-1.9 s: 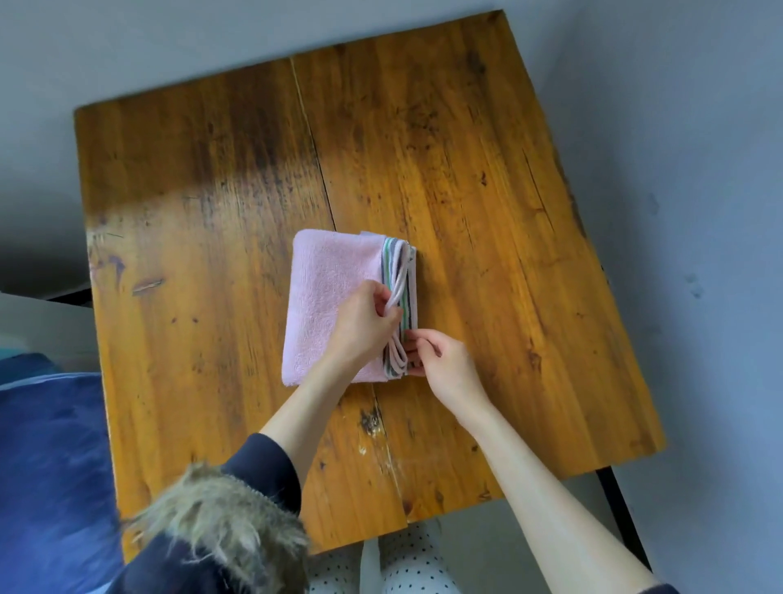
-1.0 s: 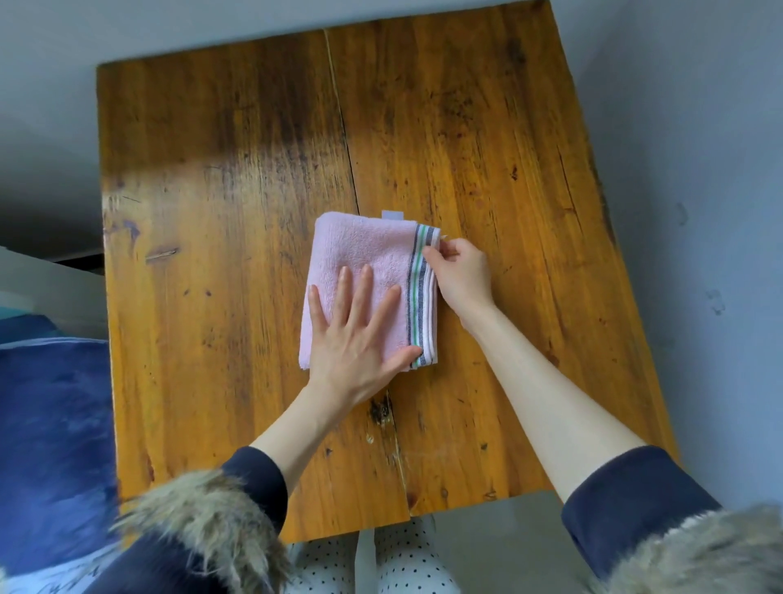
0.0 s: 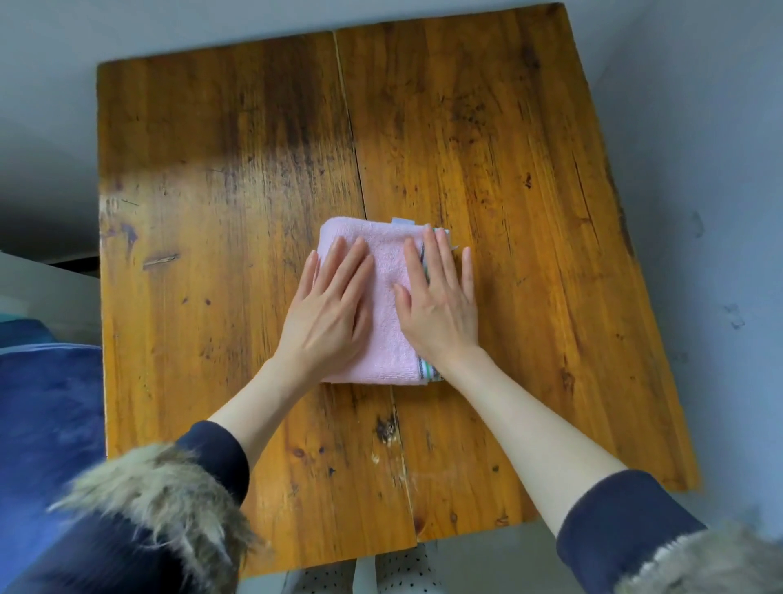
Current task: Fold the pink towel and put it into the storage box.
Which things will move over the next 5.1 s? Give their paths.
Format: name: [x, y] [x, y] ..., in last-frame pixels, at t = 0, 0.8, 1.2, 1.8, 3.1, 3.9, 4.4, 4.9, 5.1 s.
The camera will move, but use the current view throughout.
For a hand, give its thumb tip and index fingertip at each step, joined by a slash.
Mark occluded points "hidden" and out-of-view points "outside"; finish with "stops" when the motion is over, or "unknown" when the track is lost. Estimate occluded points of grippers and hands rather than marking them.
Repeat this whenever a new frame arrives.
pink towel with striped border: [380, 303] [378, 304] [377, 310] [374, 360] outside outside outside outside outside
left hand: [366, 294]/[366, 255] [373, 348]/[368, 303] [336, 305]/[337, 279] [334, 350]/[313, 338] outside outside outside outside outside
right hand: [401, 280]/[413, 237] [406, 340]/[405, 300] [446, 308]/[462, 289] [421, 341]/[421, 345] outside outside outside outside outside

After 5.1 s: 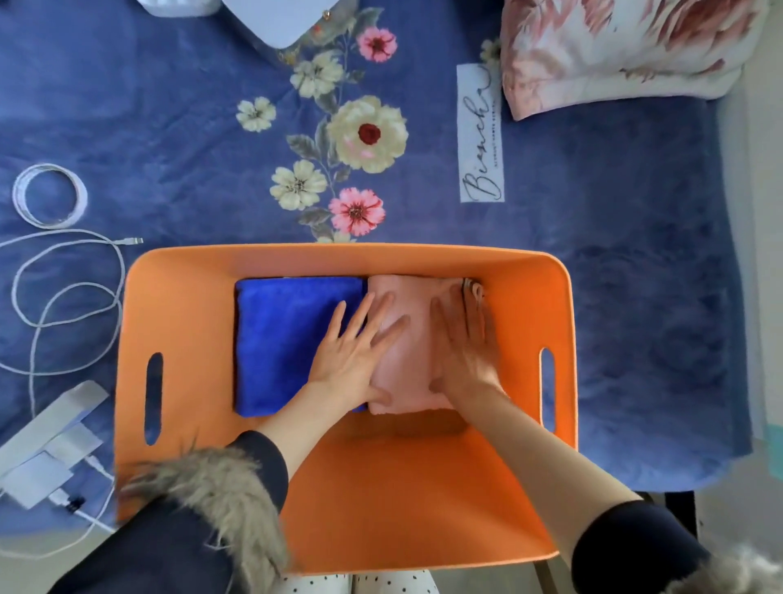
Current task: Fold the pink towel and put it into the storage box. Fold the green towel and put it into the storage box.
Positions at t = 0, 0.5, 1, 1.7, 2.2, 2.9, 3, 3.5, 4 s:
left hand: [392, 394]/[404, 311] [377, 379]/[398, 315] [397, 424]/[411, 349] outside unknown
right hand: [430, 371]/[441, 292] [438, 371]/[440, 301] [519, 445]/[563, 357] outside unknown

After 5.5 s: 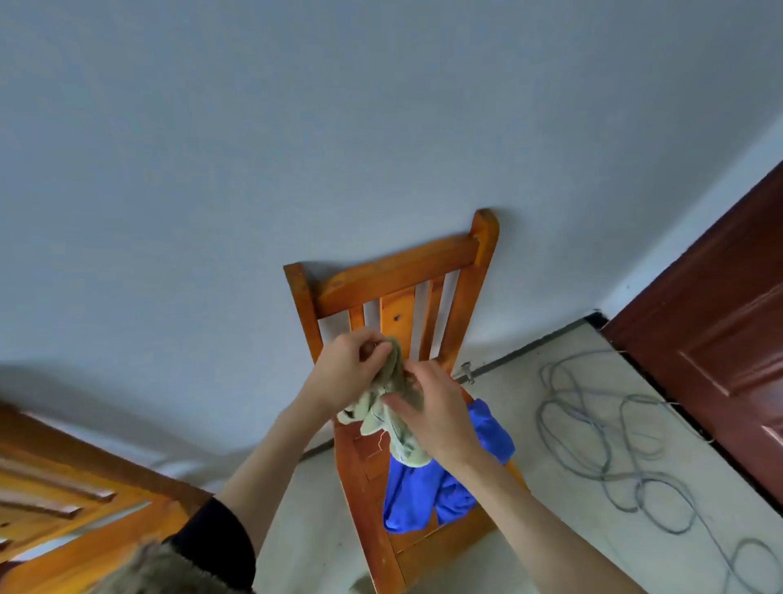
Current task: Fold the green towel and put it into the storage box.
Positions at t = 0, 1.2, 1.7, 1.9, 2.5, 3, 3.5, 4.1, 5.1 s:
green striped towel: [387, 402] [363, 285] [125, 476] outside hidden hidden hidden hidden hidden
left hand: [387, 343]/[388, 349] [271, 207]/[263, 244] outside unknown
right hand: [380, 392]/[394, 365] [394, 125]/[394, 126] outside unknown

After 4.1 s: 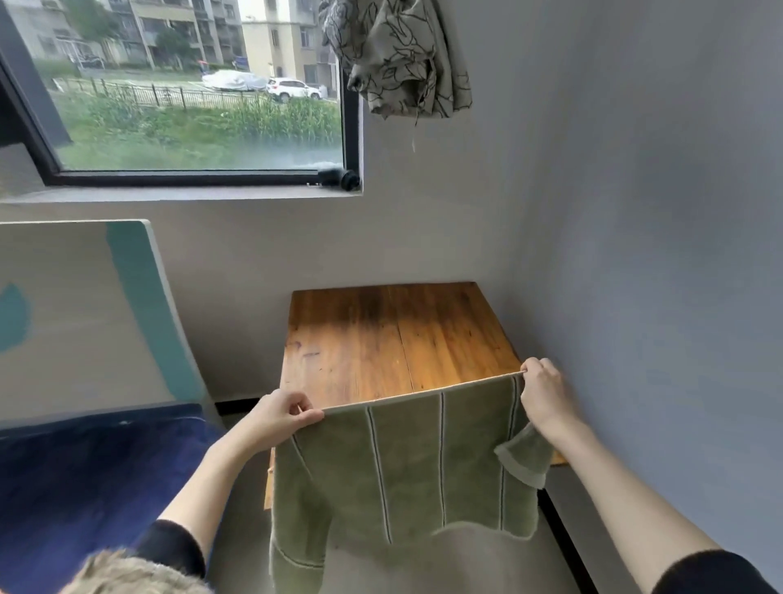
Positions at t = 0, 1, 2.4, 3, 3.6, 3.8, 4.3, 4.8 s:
green striped towel: [410, 465] [413, 366] [385, 372] [391, 379] [386, 371] stops
left hand: [322, 412]/[308, 422] [348, 330]/[347, 328] [342, 361]/[336, 360] [328, 363]/[327, 362] [293, 348]/[294, 341] [280, 379]/[273, 383] [299, 378]/[294, 376] [282, 430]/[275, 433]
right hand: [538, 379]/[525, 375] [476, 317]/[477, 317] [344, 397]/[357, 358] [343, 397]/[359, 366] [342, 395]/[358, 354] stops

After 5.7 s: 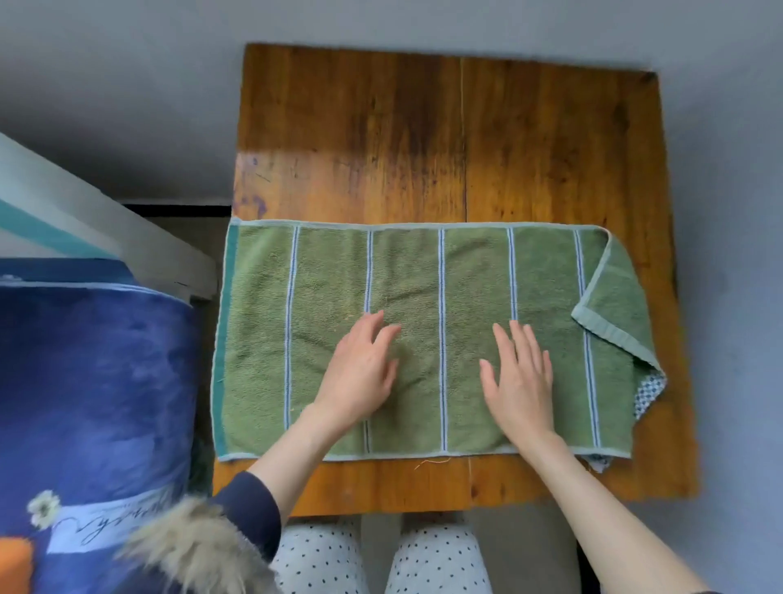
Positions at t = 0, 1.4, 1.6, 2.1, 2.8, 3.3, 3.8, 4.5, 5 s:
green striped towel: [438, 339] [498, 332] [509, 330] [547, 326] [530, 342] [394, 374] [364, 358] [364, 347] [455, 343]
left hand: [393, 355]/[395, 319] [548, 371]/[579, 294] [549, 370]/[578, 294] [695, 328]/[684, 295] [632, 265]/[636, 260] [423, 227]/[437, 223] [254, 281]/[260, 249] [304, 351]/[281, 303] [393, 353]/[379, 297]
right hand: [484, 358]/[497, 323] [673, 377]/[680, 397] [704, 380]/[726, 400] [716, 406]/[708, 401] [690, 400]/[696, 402] [480, 426]/[488, 430] [302, 408]/[297, 406] [396, 335]/[430, 284] [487, 338]/[522, 287]

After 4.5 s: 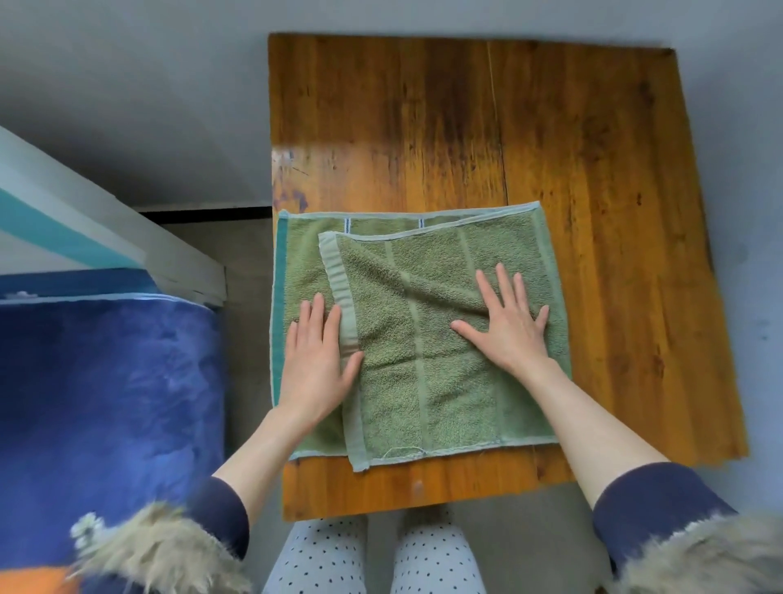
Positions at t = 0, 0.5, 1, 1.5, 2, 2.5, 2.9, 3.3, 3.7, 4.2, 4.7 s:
green striped towel: [422, 337] [509, 327] [563, 317] [562, 317] [582, 323] [544, 316] [538, 318] [547, 314] [534, 263] outside [778, 158]
left hand: [361, 345]/[333, 298] [448, 340]/[431, 285] [487, 324]/[473, 303] [497, 357]/[482, 365] [515, 376]/[514, 378] [449, 366]/[435, 374] [431, 365]/[424, 375] [426, 364]/[425, 375] [365, 233]/[373, 242] outside outside
right hand: [449, 323]/[478, 270] [539, 319]/[567, 266] [591, 249]/[598, 232] [490, 222]/[484, 208] [524, 184]/[520, 182] [457, 194]/[453, 195] [444, 200]/[448, 198] [457, 192]/[466, 188] [639, 68]/[635, 69] outside outside

